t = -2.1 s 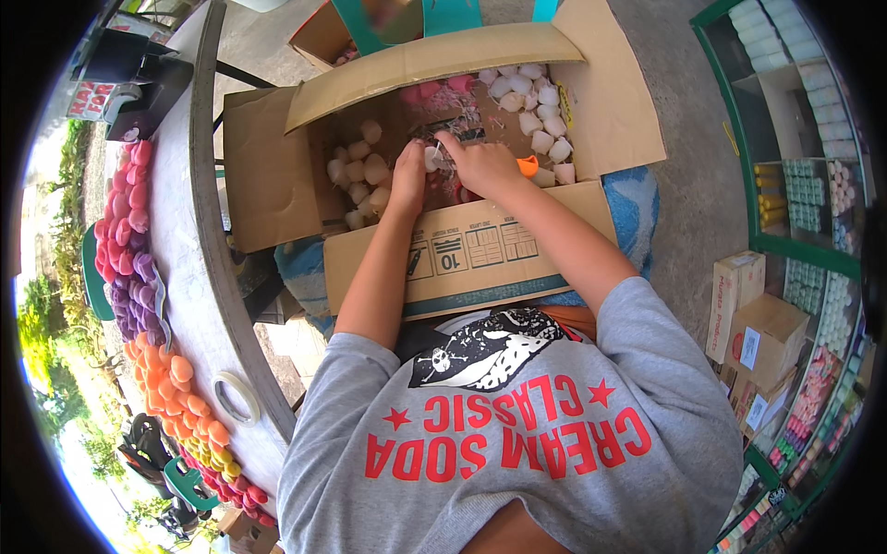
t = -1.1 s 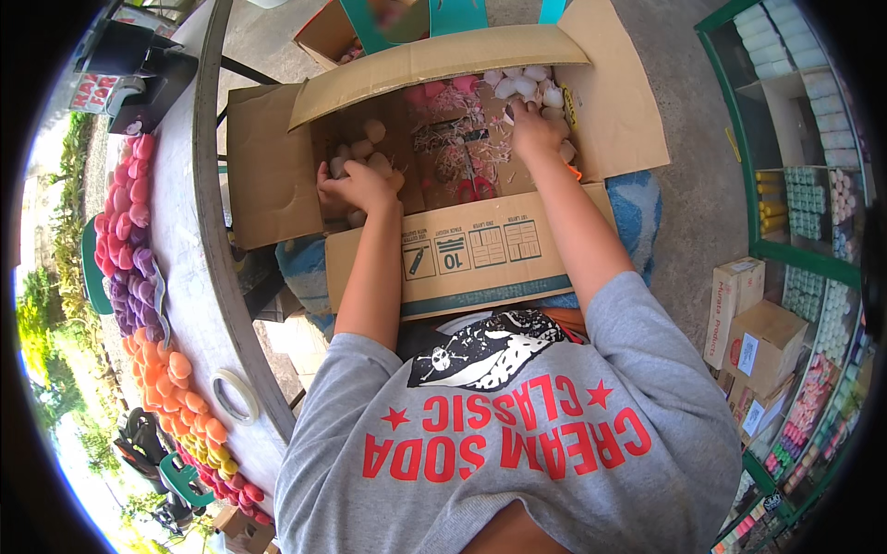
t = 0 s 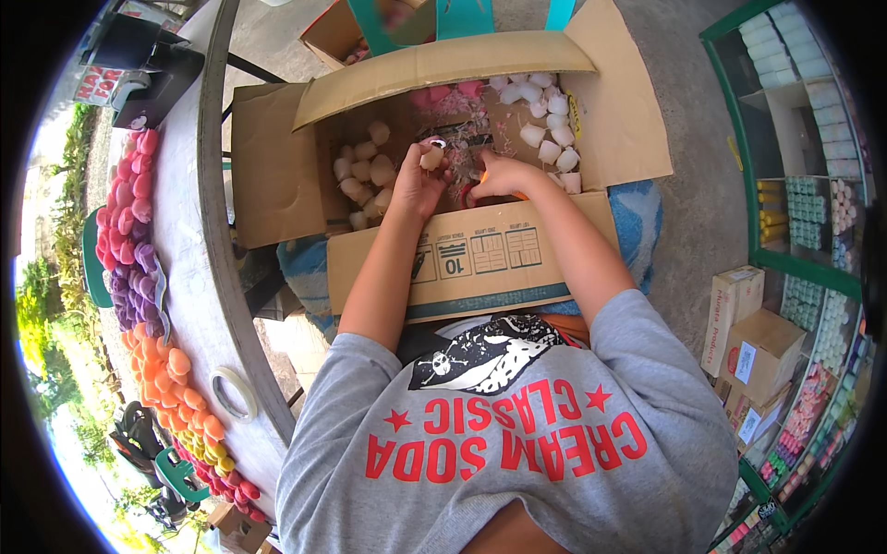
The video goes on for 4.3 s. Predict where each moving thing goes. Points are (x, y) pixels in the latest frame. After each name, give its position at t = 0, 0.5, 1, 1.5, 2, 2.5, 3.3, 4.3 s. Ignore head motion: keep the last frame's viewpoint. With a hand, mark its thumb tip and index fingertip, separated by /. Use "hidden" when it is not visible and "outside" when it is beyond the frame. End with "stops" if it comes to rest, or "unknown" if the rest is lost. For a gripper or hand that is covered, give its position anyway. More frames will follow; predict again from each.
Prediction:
orange-handled knife: (485, 177) (492, 148) (473, 160) (472, 160) (509, 138) (497, 139) (474, 167) (492, 145)
small white candle: (431, 158) (413, 157) (437, 161) (436, 162) (416, 157) (353, 207) stops
small white candle: (532, 134) (532, 134) (532, 134) (532, 134) (508, 137) (489, 140) (433, 162) (424, 155)
left hand: (427, 146)/(435, 142) (405, 144)/(419, 142) (425, 144)/(440, 153) (419, 144)/(434, 153) (392, 145)/(406, 147) (401, 147)/(382, 135) (421, 147)/(432, 154) (429, 142)/(421, 147)
right hand: (474, 196)/(485, 159) (468, 158)/(486, 150) (451, 166)/(473, 159) (449, 165)/(474, 159) (498, 140)/(510, 130) (486, 151)/(496, 131) (466, 174)/(473, 166) (483, 152)/(490, 139)

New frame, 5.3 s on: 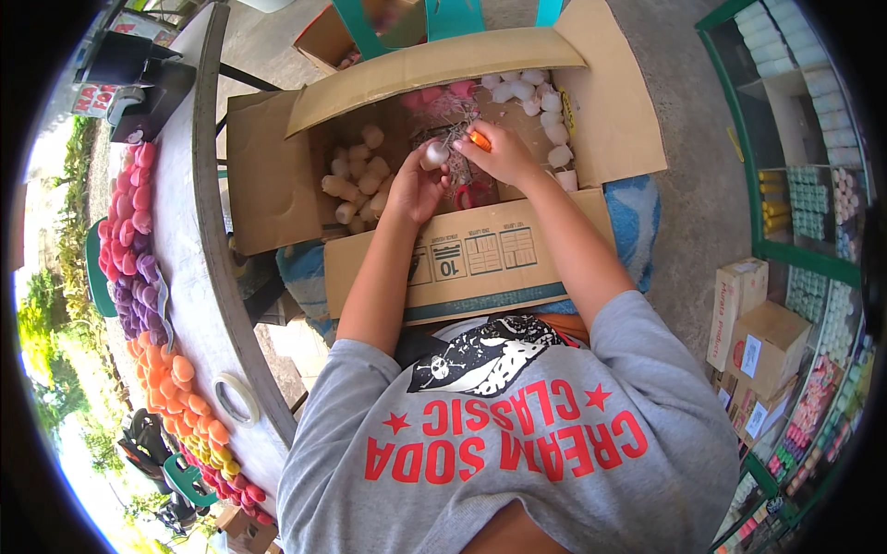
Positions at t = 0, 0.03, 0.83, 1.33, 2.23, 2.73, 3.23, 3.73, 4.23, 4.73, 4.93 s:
orange-handled knife: (481, 140) (482, 142) (502, 134) (541, 162) (474, 157) (469, 160) (506, 124) (544, 151) (518, 145) (499, 136) (511, 126)
small white candle: (559, 157) (559, 157) (559, 157) (559, 157) (559, 157) (559, 157) (559, 157) (538, 162) (524, 167) (500, 183) (500, 183)
left hand: (423, 147)/(441, 147) (420, 146)/(438, 147) (408, 150)/(423, 152) (341, 158)/(320, 153) (410, 139)/(426, 154) (409, 139)/(425, 149) (401, 143)/(419, 152) (380, 157)/(361, 155) (434, 152)/(436, 149) (464, 180)/(464, 161) (488, 188)/(492, 164)
right hand: (457, 159)/(466, 141) (462, 159)/(473, 144) (499, 136)/(501, 131) (536, 178)/(536, 162) (459, 166)/(469, 156) (465, 163)/(468, 158) (497, 130)/(505, 126) (541, 154)/(545, 146) (517, 154)/(519, 147) (488, 149)/(488, 147) (498, 133)/(501, 132)

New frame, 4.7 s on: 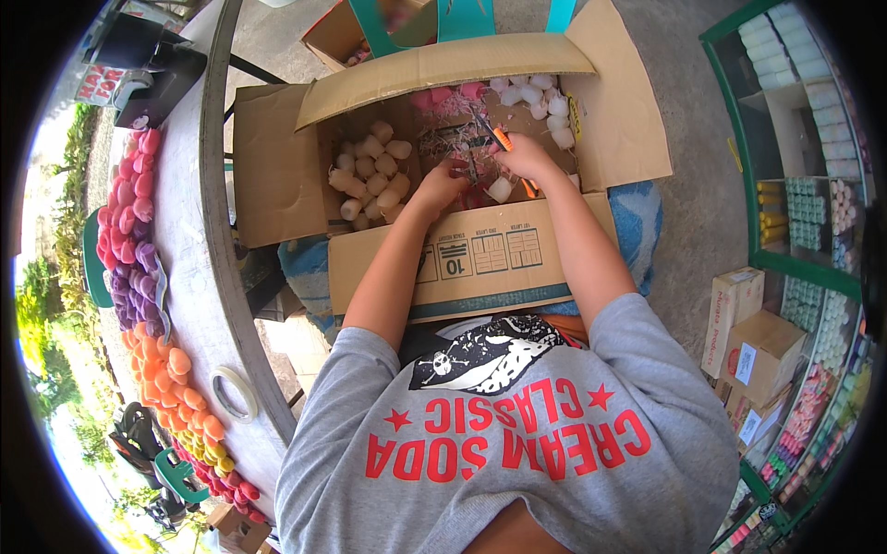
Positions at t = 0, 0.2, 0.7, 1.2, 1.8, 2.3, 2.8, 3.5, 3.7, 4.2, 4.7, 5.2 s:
orange-handled knife: (504, 143) (517, 133) (522, 144) (479, 160) (484, 165) (484, 166) (482, 168) (498, 147) (483, 170) (483, 172) (485, 168) (484, 165)
small white candle: (500, 188) (500, 188) (496, 160) (442, 160) (436, 152) (430, 152) (443, 158) (426, 154) (433, 157) (446, 166) stops
left hand: (469, 185)/(469, 166) (492, 194)/(497, 169) (498, 163)/(492, 149) (434, 142)/(451, 147) (422, 142)/(440, 149) (418, 145)/(434, 155) (431, 146)/(443, 156) (414, 144)/(430, 154) (411, 146)/(433, 160) (428, 151)/(440, 167) stops
right hand: (493, 155)/(493, 153) (503, 140)/(507, 139) (512, 109)/(504, 122) (460, 160)/(457, 145) (456, 172)/(452, 141) (454, 176)/(453, 133) (451, 175)/(452, 132) (472, 142)/(483, 113) (454, 175)/(448, 137) (453, 178)/(448, 153) (456, 171)/(454, 154) (456, 166)/(454, 146)

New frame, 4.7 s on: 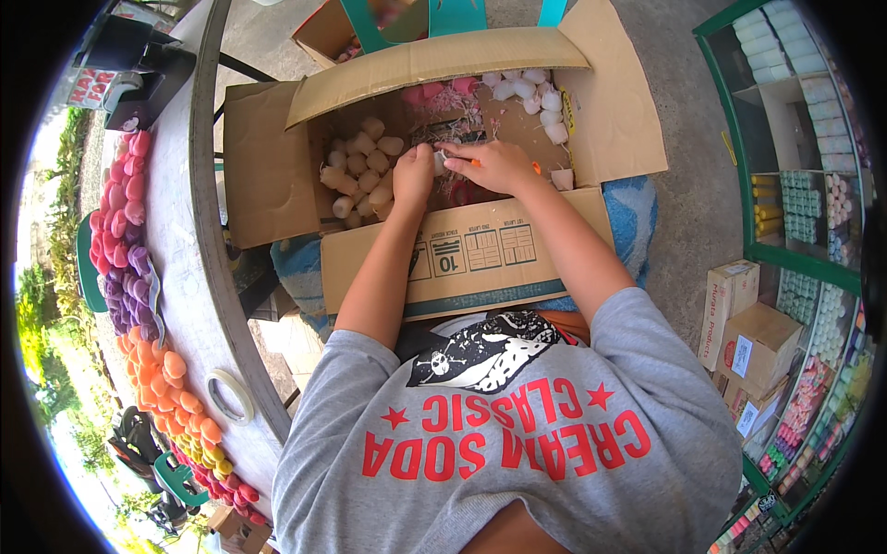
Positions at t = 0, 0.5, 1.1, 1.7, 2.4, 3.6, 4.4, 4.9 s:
left hand: (423, 146)/(432, 160) (418, 143)/(428, 159) (423, 142)/(432, 156) (424, 134)/(432, 138) (418, 139)/(426, 146) stops

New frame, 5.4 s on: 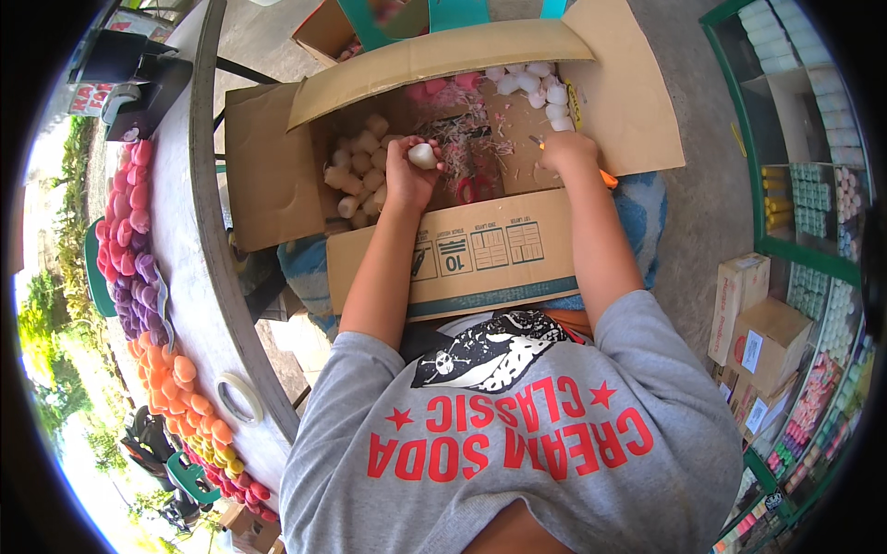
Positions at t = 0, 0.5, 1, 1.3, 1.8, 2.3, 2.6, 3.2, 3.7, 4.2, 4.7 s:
orange-handled knife: (565, 157) (576, 164) (503, 131) (487, 162) (502, 151) (480, 163) (477, 160) (503, 155) (482, 157) stops
small white candle: (563, 176) (557, 178) (462, 143) (443, 154) (449, 157) (444, 151) (447, 149) (433, 146) (446, 146) stops
left hand: (405, 138)/(418, 139) (385, 162)/(369, 155) (440, 127)/(462, 138) (428, 136)/(444, 149) (439, 139)/(451, 155) (426, 136)/(444, 151) (425, 135)/(446, 145) (413, 136)/(431, 137) (425, 136)/(441, 143) (427, 136)/(440, 142) (436, 141)/(451, 141)
right hand: (541, 165)/(551, 150) (553, 171)/(553, 163) (471, 135)/(478, 126) (473, 169)/(481, 159) (484, 145)/(489, 145) (469, 168)/(478, 165) (469, 165)/(476, 164) (475, 151)/(487, 153) (450, 160)/(444, 134) (454, 153)/(449, 139) (452, 167)/(445, 132)

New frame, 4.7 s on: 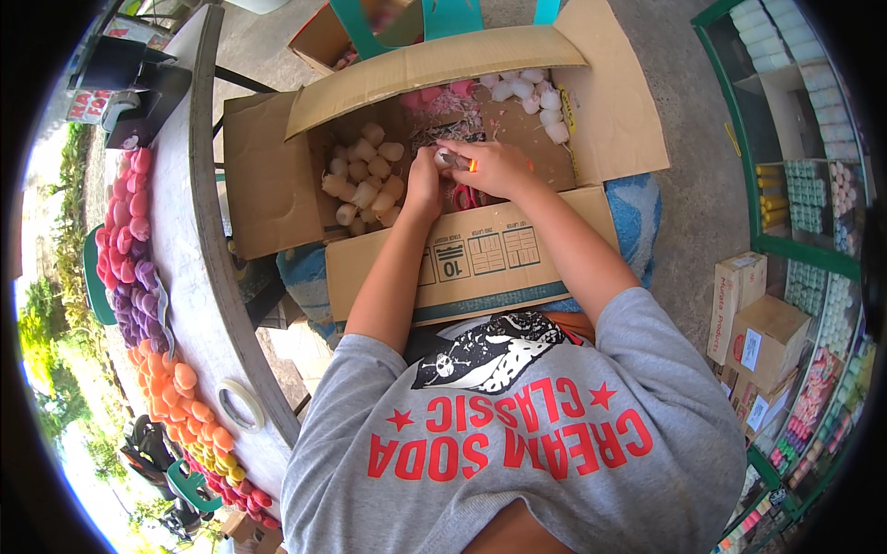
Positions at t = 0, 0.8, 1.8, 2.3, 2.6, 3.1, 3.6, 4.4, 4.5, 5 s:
left hand: (432, 149)/(447, 148) (421, 147)/(438, 145) (432, 149)/(449, 152) (416, 151)/(435, 157) (417, 147)/(437, 153) (414, 141)/(433, 144) (423, 144)/(435, 144) (419, 150)/(425, 145) stops

